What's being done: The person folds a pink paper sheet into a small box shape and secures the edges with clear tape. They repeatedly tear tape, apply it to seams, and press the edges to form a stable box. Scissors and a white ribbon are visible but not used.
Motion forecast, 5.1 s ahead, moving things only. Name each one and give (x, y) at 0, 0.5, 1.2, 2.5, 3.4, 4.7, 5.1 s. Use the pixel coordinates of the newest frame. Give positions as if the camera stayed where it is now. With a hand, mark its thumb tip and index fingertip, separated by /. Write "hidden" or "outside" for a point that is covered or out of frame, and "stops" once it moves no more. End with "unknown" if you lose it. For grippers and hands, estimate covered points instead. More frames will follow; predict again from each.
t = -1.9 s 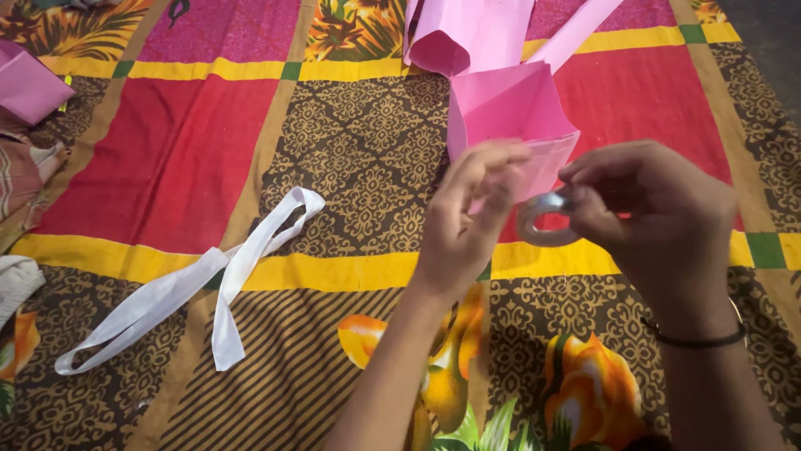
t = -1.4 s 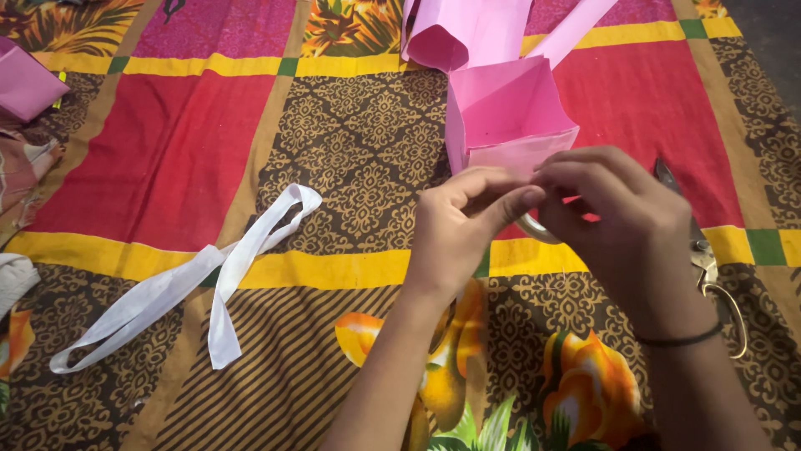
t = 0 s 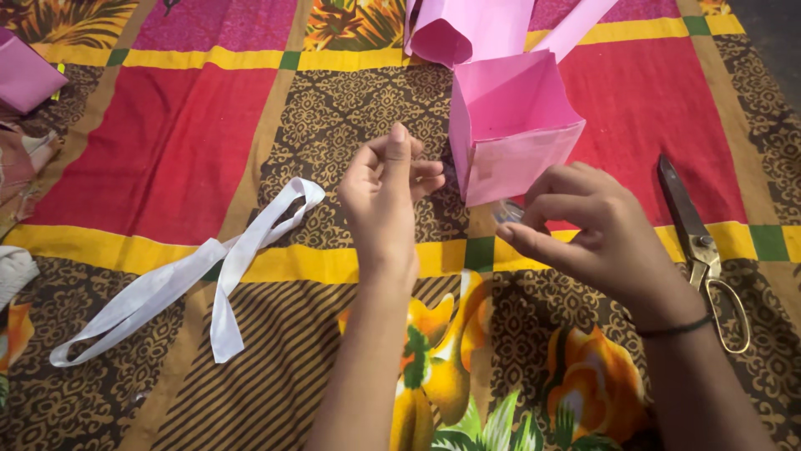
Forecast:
pink paper box: (513, 127) (513, 127) (513, 127) (508, 108) (490, 123) (576, 182) (583, 182)
roll of clear tape: (512, 215) (539, 225) (524, 225) (518, 211) (514, 160) (614, 283) (581, 300)
left hand: (397, 132)/(413, 145) (441, 180)/(435, 181) (464, 200)/(429, 174) (454, 175)/(433, 171) (460, 185)/(394, 121) (558, 222)/(587, 162) (539, 229)/(562, 170)
right hand: (510, 235)/(529, 232) (530, 254)/(543, 236) (512, 242)/(530, 234) (502, 226)/(512, 205) (504, 149)/(501, 150) (659, 270)/(634, 273) (602, 266)/(581, 276)

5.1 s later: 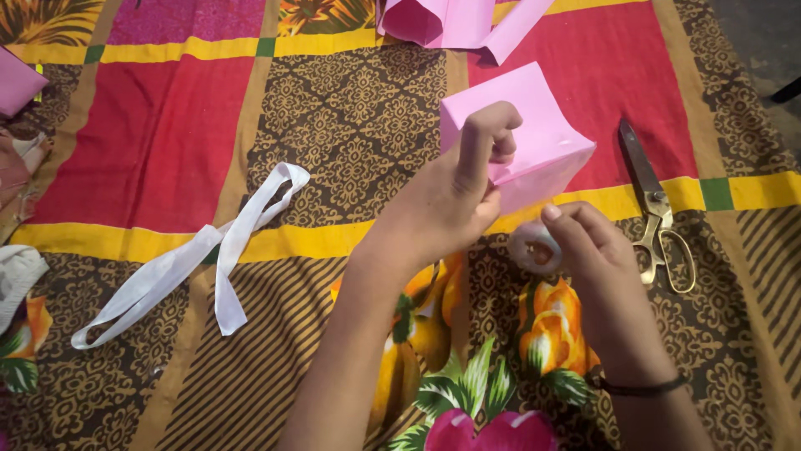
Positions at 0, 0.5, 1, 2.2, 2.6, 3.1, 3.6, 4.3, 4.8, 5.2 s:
pink paper box: (516, 135) (517, 129) (506, 134) (491, 131) (491, 131) (494, 131) (493, 133) (501, 137) (505, 141) (509, 139)
roll of clear tape: (537, 248) (542, 221) (567, 172) (527, 117) (525, 133) (533, 137) (534, 151) (540, 172) (547, 176) (546, 186)
left hand: (495, 186)/(505, 127) (500, 181)/(504, 142) (488, 189)/(478, 160) (487, 179)/(470, 168) (488, 181)/(469, 166) (491, 185)/(476, 149) (487, 189)/(488, 139) (491, 198)/(499, 151) stops
right hand: (553, 215)/(537, 227) (576, 213)/(545, 205) (609, 141)/(578, 140) (503, 110)/(524, 96) (490, 116)/(514, 98) (503, 125)/(524, 106) (506, 140)/(522, 117) (512, 161)/(525, 144) (527, 165)/(535, 143) (525, 174)/(530, 154)

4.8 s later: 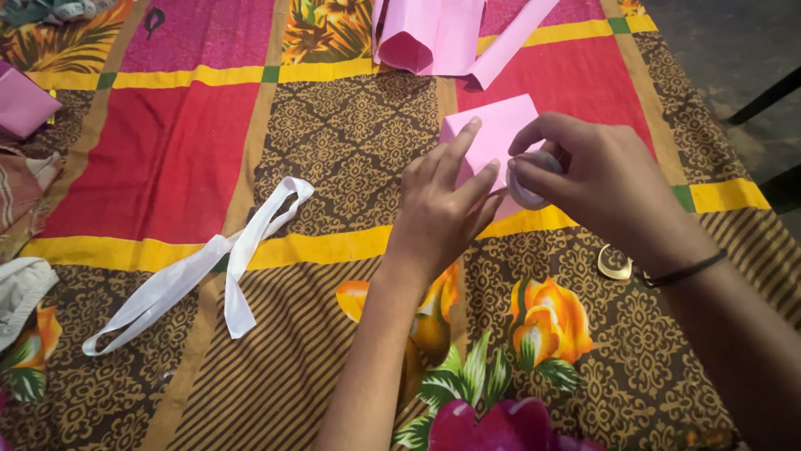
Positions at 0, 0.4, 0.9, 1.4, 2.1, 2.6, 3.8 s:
pink paper box: (496, 153) (499, 150) (502, 154) (507, 157) stops
roll of clear tape: (533, 179) (533, 187) (536, 217) (524, 234) (518, 237) (511, 233) (513, 247)
right hand: (516, 170)/(522, 152) (514, 177)/(518, 161) (522, 213)/(516, 193) (514, 240)/(529, 210) (506, 241)/(517, 210) (502, 240)/(510, 216) (504, 257)/(531, 220)

